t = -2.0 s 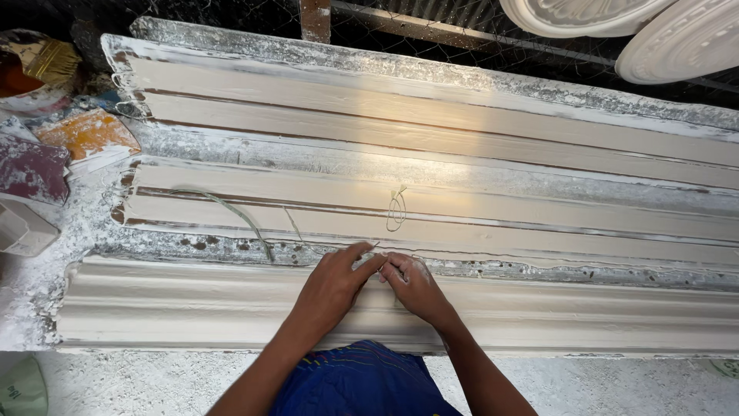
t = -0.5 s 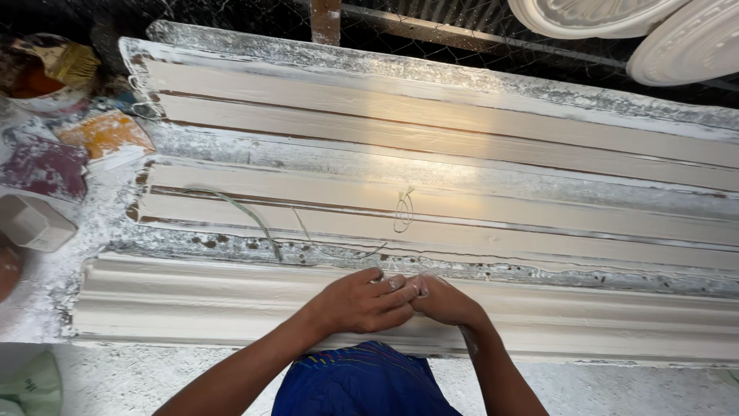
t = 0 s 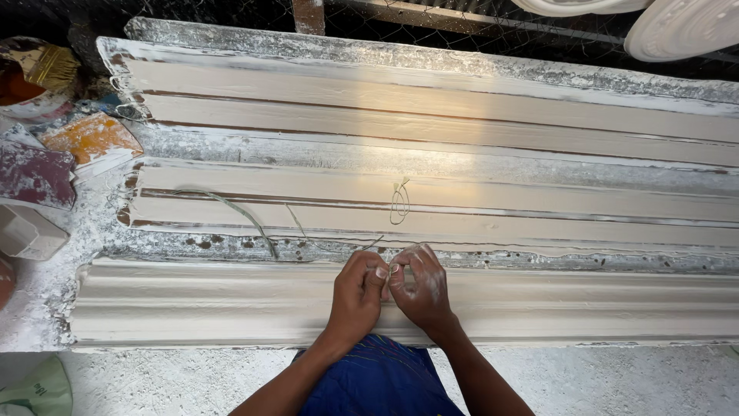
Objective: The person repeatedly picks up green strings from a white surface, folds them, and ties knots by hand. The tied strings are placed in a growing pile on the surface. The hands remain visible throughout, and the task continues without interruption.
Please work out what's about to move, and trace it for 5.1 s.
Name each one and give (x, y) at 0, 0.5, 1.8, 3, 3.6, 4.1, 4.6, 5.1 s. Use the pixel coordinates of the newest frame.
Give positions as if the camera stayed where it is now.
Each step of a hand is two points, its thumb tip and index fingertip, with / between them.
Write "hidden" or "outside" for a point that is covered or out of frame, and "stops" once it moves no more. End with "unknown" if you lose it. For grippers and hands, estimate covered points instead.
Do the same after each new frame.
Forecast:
thin green string: (389, 272) (404, 267) (392, 251) (390, 268) (415, 277) (413, 263) (375, 265) (411, 270)
left hand: (384, 267)/(387, 266) (399, 263)/(399, 262) (387, 250)/(388, 248) (361, 253)/(366, 273) (403, 304)/(421, 300) (384, 283)/(403, 283) (367, 238)/(358, 238) (412, 298)/(415, 296)
right hand: (394, 265)/(396, 262) (409, 269)/(420, 263) (395, 251)/(394, 246) (420, 259)/(421, 273) (420, 245)/(412, 243) (432, 244)/(433, 249) (392, 275)/(397, 274) (417, 242)/(418, 243)

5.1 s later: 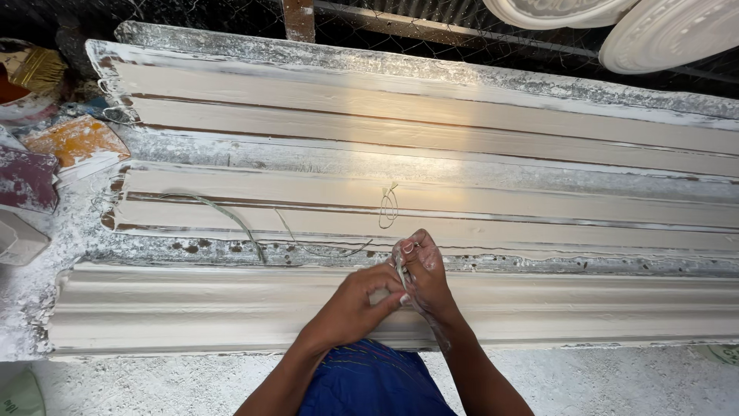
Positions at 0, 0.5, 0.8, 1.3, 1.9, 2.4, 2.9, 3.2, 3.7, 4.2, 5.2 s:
thin green string: (401, 272) (365, 263) (396, 258) (373, 253) (377, 214) stops
thin green string: (309, 251) (309, 251) (309, 251) (309, 251) (310, 247) (376, 254) (382, 247) (393, 254) (445, 252) (532, 232) (568, 246)
left hand: (402, 299)/(405, 297) (348, 233)/(338, 226) (373, 263)/(384, 263) (358, 241)/(351, 239) (358, 260)/(357, 254) (402, 293)/(406, 286) (370, 256)/(372, 257) (381, 254)/(383, 256) (389, 274)/(403, 255) (401, 253)/(403, 249) (463, 291)/(470, 284)
right hand: (407, 244)/(407, 245) (385, 266)/(390, 268) (413, 243)/(414, 247) (387, 247)/(388, 251) (402, 193)/(414, 176) (386, 250)/(365, 263) (393, 234)/(382, 242) (389, 241)/(371, 239) (397, 266)/(388, 268) (453, 257)/(440, 246) (446, 283)/(436, 283)

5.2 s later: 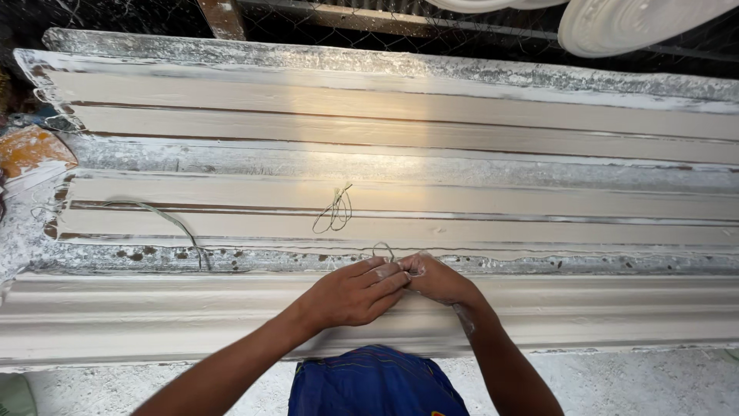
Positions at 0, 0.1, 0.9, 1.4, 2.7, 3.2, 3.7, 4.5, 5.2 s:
thin green string: (386, 253) (393, 271) (391, 266) (387, 263) (381, 257) (390, 259) (380, 254) (375, 255) (385, 261)
left hand: (393, 294)/(400, 287) (398, 305)/(404, 302) (385, 259)/(388, 263) (380, 260)/(387, 257) (377, 255)/(375, 259) (384, 265)/(385, 254) (364, 253)/(371, 258) (350, 250)/(364, 247) (358, 262)/(374, 256)
right hand: (397, 284)/(389, 284) (406, 297)/(393, 294) (390, 267)/(402, 260) (388, 262)/(400, 261) (383, 260)/(383, 256) (396, 257)/(396, 253) (389, 255)/(382, 256) (408, 247)/(402, 247) (406, 253)/(410, 258)

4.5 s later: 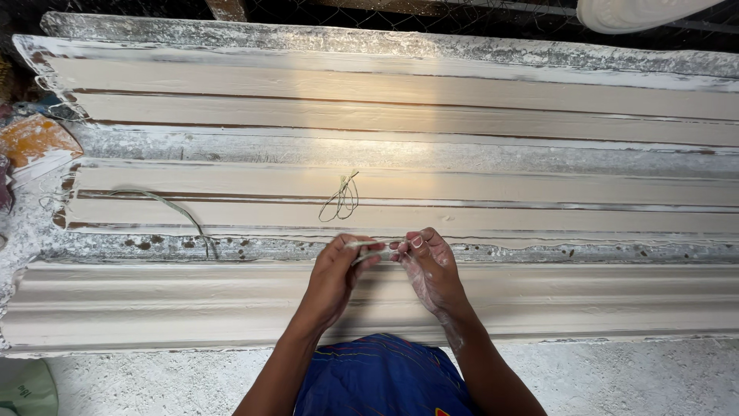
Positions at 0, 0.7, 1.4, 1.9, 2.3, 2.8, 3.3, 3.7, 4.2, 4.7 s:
thin green string: (382, 248) (393, 254) (366, 254) (388, 260) (384, 253) (374, 262) (384, 254) (369, 255) (356, 248) (314, 208)
thick green string bundle: (180, 208) (180, 208) (180, 208) (180, 208) (180, 208) (180, 208) (180, 208) (180, 208) (180, 208) (139, 197)
left hand: (357, 242)/(372, 240) (365, 255)/(382, 249) (351, 238)/(358, 233) (382, 280)/(377, 287) (358, 253)/(371, 251) (364, 252)/(364, 254) (355, 255)/(365, 259) (356, 237)/(350, 240) (347, 245)/(348, 248) (219, 216)/(199, 212)
right hand: (416, 240)/(410, 240) (414, 246)/(418, 251) (389, 261)/(394, 263) (406, 241)/(408, 242) (407, 246)/(409, 250) (390, 262)/(395, 260) (404, 240)/(406, 243) (384, 254)/(389, 256) (404, 238)/(399, 238) (417, 245)/(412, 235)

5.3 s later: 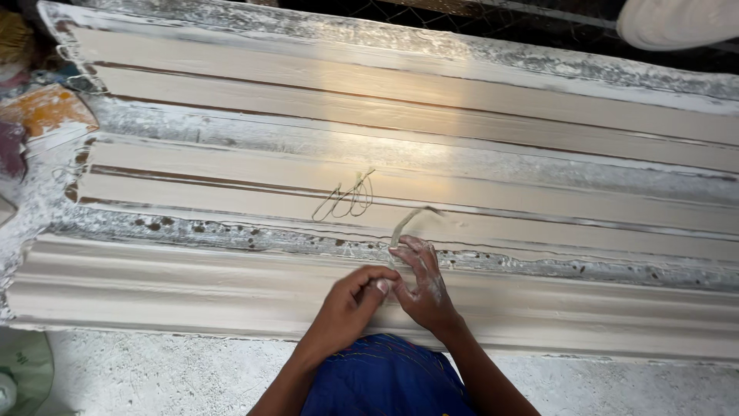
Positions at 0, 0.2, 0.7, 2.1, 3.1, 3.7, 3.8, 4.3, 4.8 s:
thick green string bundle: (397, 232) (415, 277) (423, 301) (431, 281) (429, 302) (430, 282) stops
left hand: (381, 288)/(394, 278) (394, 285)/(407, 267) (413, 275)/(413, 268) (416, 282)/(412, 282) (414, 273)/(410, 272) (412, 269)/(407, 268) (411, 271)/(412, 257) (415, 269)/(415, 262) (419, 264)/(414, 260)
right hand: (394, 274)/(396, 253) (411, 268)/(411, 260) (410, 272)/(413, 273) (420, 269)/(422, 270) (416, 275)/(416, 269) (423, 263)/(419, 261) (422, 264)/(418, 261) (420, 266)/(417, 264) (423, 263)/(423, 264)

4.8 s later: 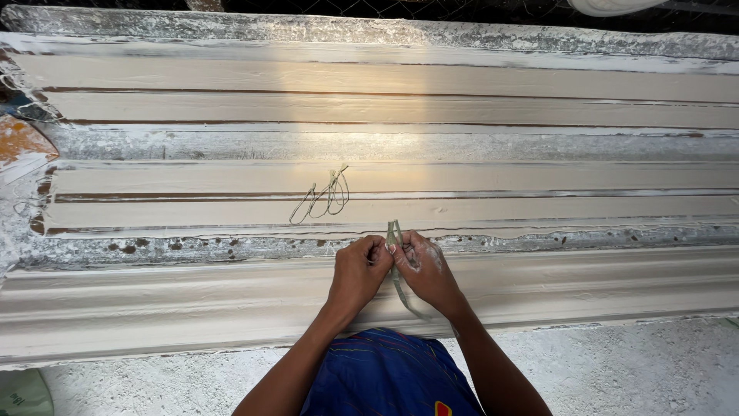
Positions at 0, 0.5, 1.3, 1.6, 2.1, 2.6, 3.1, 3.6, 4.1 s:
thick green string bundle: (395, 266) (661, 318) (385, 256) (386, 256) (403, 235) (543, 219) (405, 238) (398, 238) (387, 232)
green string strand: hidden (382, 258) (359, 223) stops
green string strand: hidden hidden hidden hidden (384, 276) (327, 246) (320, 236) stops
left hand: (389, 250)/(384, 246) (357, 228)/(355, 229) (380, 245)/(380, 238) (381, 247)/(376, 242) (372, 243)/(370, 242) (306, 236)/(307, 234) (387, 253)/(388, 236) (393, 255)/(394, 233) (389, 247)/(387, 237)
right hand: (393, 249)/(394, 249) outside (389, 246)/(387, 242) (385, 247)/(384, 245) (408, 246)/(407, 244) (600, 215)/(594, 217) (419, 236)/(408, 231) (404, 243)/(401, 229) (397, 245)/(395, 234)

